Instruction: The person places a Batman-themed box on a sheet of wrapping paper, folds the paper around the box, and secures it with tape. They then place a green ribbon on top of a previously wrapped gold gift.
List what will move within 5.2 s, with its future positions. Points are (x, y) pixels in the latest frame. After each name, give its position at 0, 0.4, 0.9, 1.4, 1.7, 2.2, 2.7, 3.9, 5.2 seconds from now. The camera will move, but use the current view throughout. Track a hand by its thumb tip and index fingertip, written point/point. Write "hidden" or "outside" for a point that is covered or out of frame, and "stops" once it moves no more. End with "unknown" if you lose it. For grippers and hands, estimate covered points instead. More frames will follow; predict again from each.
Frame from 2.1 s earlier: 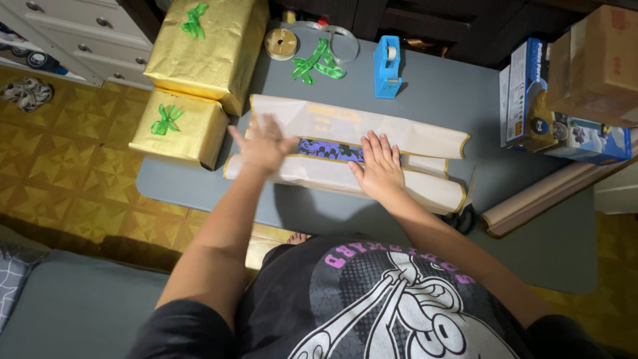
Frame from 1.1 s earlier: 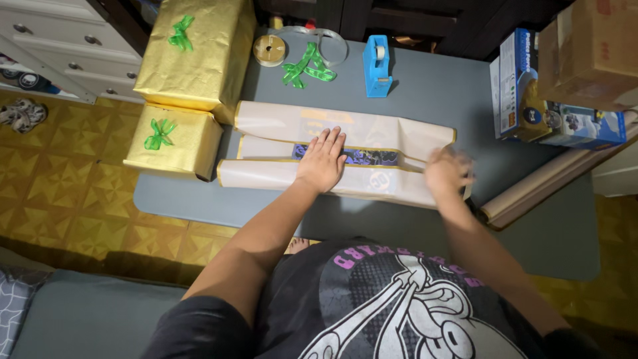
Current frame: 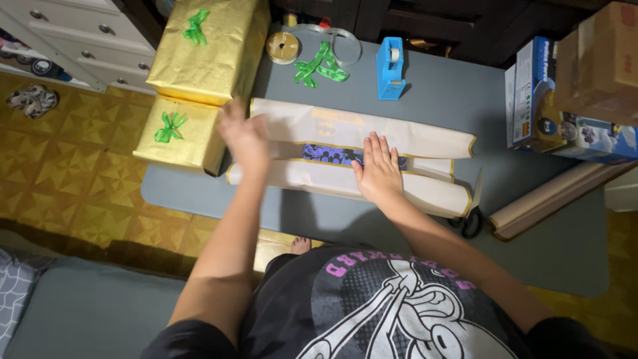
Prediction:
left hand: (264, 120)/(261, 120) (356, 166)/(346, 129) (353, 166)/(343, 137) (345, 151)/(345, 136) (336, 158)/(342, 139) stops
right hand: (354, 163)/(369, 138) (358, 162)/(369, 141) (430, 167)/(429, 163) (415, 92)/(421, 82) (405, 79)/(407, 81) (402, 80)/(400, 80) (409, 86)/(408, 88) (409, 90)/(409, 92) (402, 96)/(401, 96)

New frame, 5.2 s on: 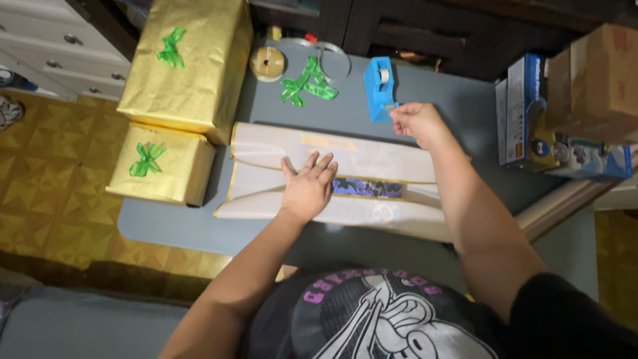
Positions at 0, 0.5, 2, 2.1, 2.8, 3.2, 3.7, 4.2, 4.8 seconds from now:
piece of clear tape: (391, 112) (352, 173) (354, 171) (357, 172) (355, 171) hidden hidden hidden hidden
left hand: (327, 183)/(333, 165) (328, 179)/(334, 163) (329, 177)/(335, 161) (329, 177)/(335, 161) (328, 177)/(334, 160) (328, 178)/(334, 161) (255, 145)/(247, 136) (331, 207)/(323, 161) (314, 203)/(307, 149)
right hand: (393, 115)/(392, 115) (355, 173)/(356, 175) (355, 173)/(376, 170) (362, 175)/(381, 163) (349, 168)/(377, 154) (366, 176)/(363, 161) (352, 196)/(354, 171) (349, 197)/(351, 171) (406, 183)/(403, 171)

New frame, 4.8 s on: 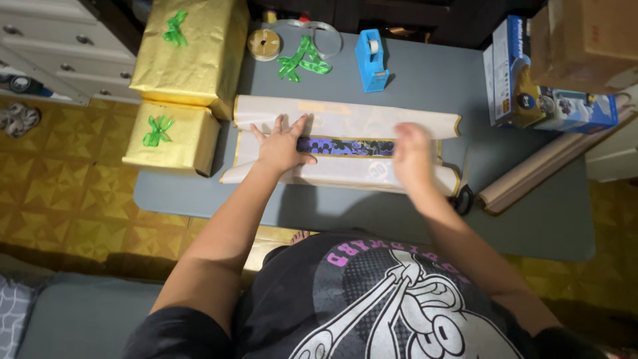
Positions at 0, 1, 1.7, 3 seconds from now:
right hand: (400, 141)/(397, 128) (393, 92)/(400, 78) (382, 72)/(378, 74) (377, 94)/(375, 94)

